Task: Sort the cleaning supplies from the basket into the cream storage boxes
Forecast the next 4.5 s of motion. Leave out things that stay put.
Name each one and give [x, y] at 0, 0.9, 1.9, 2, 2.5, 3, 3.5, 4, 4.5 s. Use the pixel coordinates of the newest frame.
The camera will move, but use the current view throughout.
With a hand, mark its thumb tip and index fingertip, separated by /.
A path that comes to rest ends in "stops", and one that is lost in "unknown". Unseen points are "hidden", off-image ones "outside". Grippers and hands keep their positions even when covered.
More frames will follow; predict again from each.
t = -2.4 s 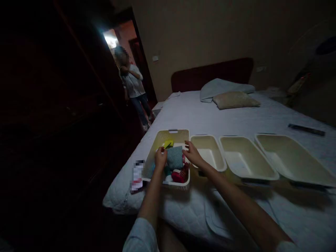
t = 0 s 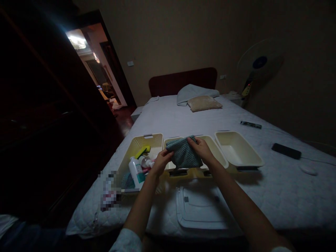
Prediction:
teal cleaning cloth: [184, 153] [176, 146] [173, 149] [174, 149] [172, 148] [172, 145] [173, 145] [173, 148] [172, 151]
left hand: [174, 153]/[175, 149] [169, 146]/[168, 142] [164, 148]/[164, 148] [164, 147]/[165, 149] [168, 150]/[167, 146] [167, 148]/[166, 144] [164, 145]/[163, 143] [165, 146]/[165, 146] [166, 147]/[166, 146]
right hand: [188, 139]/[187, 143] [185, 141]/[184, 139] [184, 146]/[181, 146] [184, 144]/[181, 146] [179, 148]/[180, 144] [181, 144]/[180, 140] [179, 143]/[179, 140] unknown

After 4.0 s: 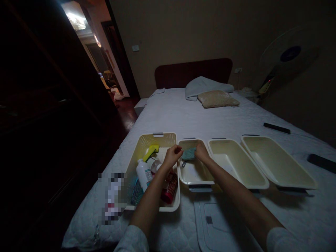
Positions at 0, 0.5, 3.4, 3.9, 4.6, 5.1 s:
white bottle with teal label: [144, 175] [144, 175] [143, 180] [156, 166] [182, 163] [183, 168]
left hand: [183, 151]/[182, 150] [184, 152]/[184, 151] [146, 170]/[138, 165] [148, 158]/[143, 150] [167, 158]/[174, 153] [172, 157]/[181, 158]

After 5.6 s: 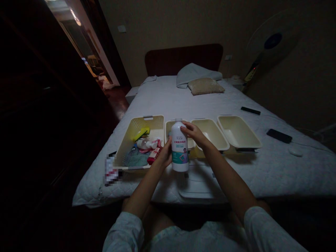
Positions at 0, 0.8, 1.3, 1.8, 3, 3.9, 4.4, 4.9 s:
white bottle with teal label: [180, 146] [191, 144] [200, 134] [204, 132] [284, 120] [257, 124] [240, 133] [233, 138]
left hand: [172, 136]/[181, 137] [193, 158]/[190, 150] [205, 148]/[199, 143] [209, 147]/[202, 140] [239, 138]/[238, 136] [242, 147]/[240, 148] stops
right hand: [181, 128]/[179, 124] [195, 127]/[192, 124] [197, 134]/[203, 125] [201, 133]/[206, 124] [279, 119]/[292, 111] [253, 123]/[262, 114] [236, 132]/[244, 125] [230, 137]/[236, 133]

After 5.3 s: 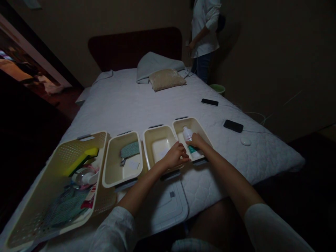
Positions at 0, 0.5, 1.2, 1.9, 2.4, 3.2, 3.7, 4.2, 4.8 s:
clear pump bottle: [84, 178] [84, 178] [84, 178] [84, 178] [84, 179] [68, 180] [87, 178] [100, 182] [111, 179]
left hand: [191, 161]/[189, 160] [188, 159]/[188, 155] [87, 174]/[92, 170] [58, 197]/[59, 190] [59, 196]/[61, 192] [59, 206]/[34, 189] [65, 211]/[75, 188] [70, 221]/[90, 192] [75, 226]/[95, 193]
right hand: [187, 143]/[192, 137] [187, 140]/[192, 137] [105, 167]/[105, 156] [71, 199]/[72, 185] [82, 191]/[86, 185] [12, 183]/[37, 181] [29, 163]/[54, 165] [39, 203]/[58, 179] [64, 186]/[72, 171]

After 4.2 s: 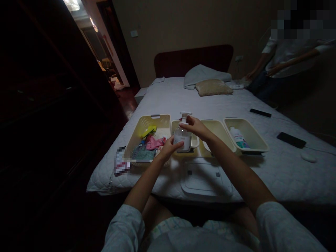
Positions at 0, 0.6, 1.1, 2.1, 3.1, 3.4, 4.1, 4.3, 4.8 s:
clear pump bottle: [182, 137] [190, 137] [188, 137] [207, 125] [251, 128] [267, 129] [241, 136] [237, 137] [234, 138]
left hand: [182, 143]/[182, 137] [185, 146]/[185, 139] [186, 148]/[183, 141] [208, 133]/[202, 130] [225, 131]/[222, 132] [237, 137]/[236, 134] [237, 139]/[236, 137] [237, 140]/[237, 137] unknown
right hand: [180, 125]/[179, 121] [192, 120]/[187, 118] [189, 123]/[185, 124] [207, 122]/[206, 117] [252, 123]/[253, 119] [268, 124]/[268, 120] [240, 133]/[241, 131] [236, 135]/[239, 134] [233, 135]/[236, 136]

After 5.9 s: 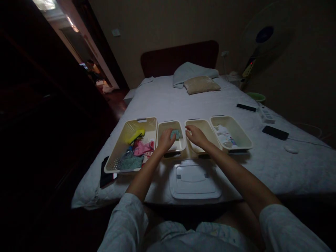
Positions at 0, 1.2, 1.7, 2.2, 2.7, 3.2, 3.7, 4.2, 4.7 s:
large yellow and green sponge: [132, 137] [132, 137] [130, 140] [131, 136] [146, 134] [168, 131] [172, 133] [178, 135] [176, 131]
left hand: [176, 134]/[176, 130] [122, 152]/[123, 148] [122, 152]/[123, 149] [123, 152]/[123, 150] [132, 149]/[129, 144] [165, 144]/[159, 132] [160, 135]/[168, 138] [166, 132]/[174, 138] [159, 135]/[161, 138]
right hand: [187, 131]/[185, 127] [133, 145]/[131, 140] [128, 146]/[129, 141] [129, 137]/[130, 136] [147, 132]/[146, 131] [172, 131]/[172, 129] [189, 132]/[188, 129] [194, 130]/[192, 126] [180, 128]/[181, 124]

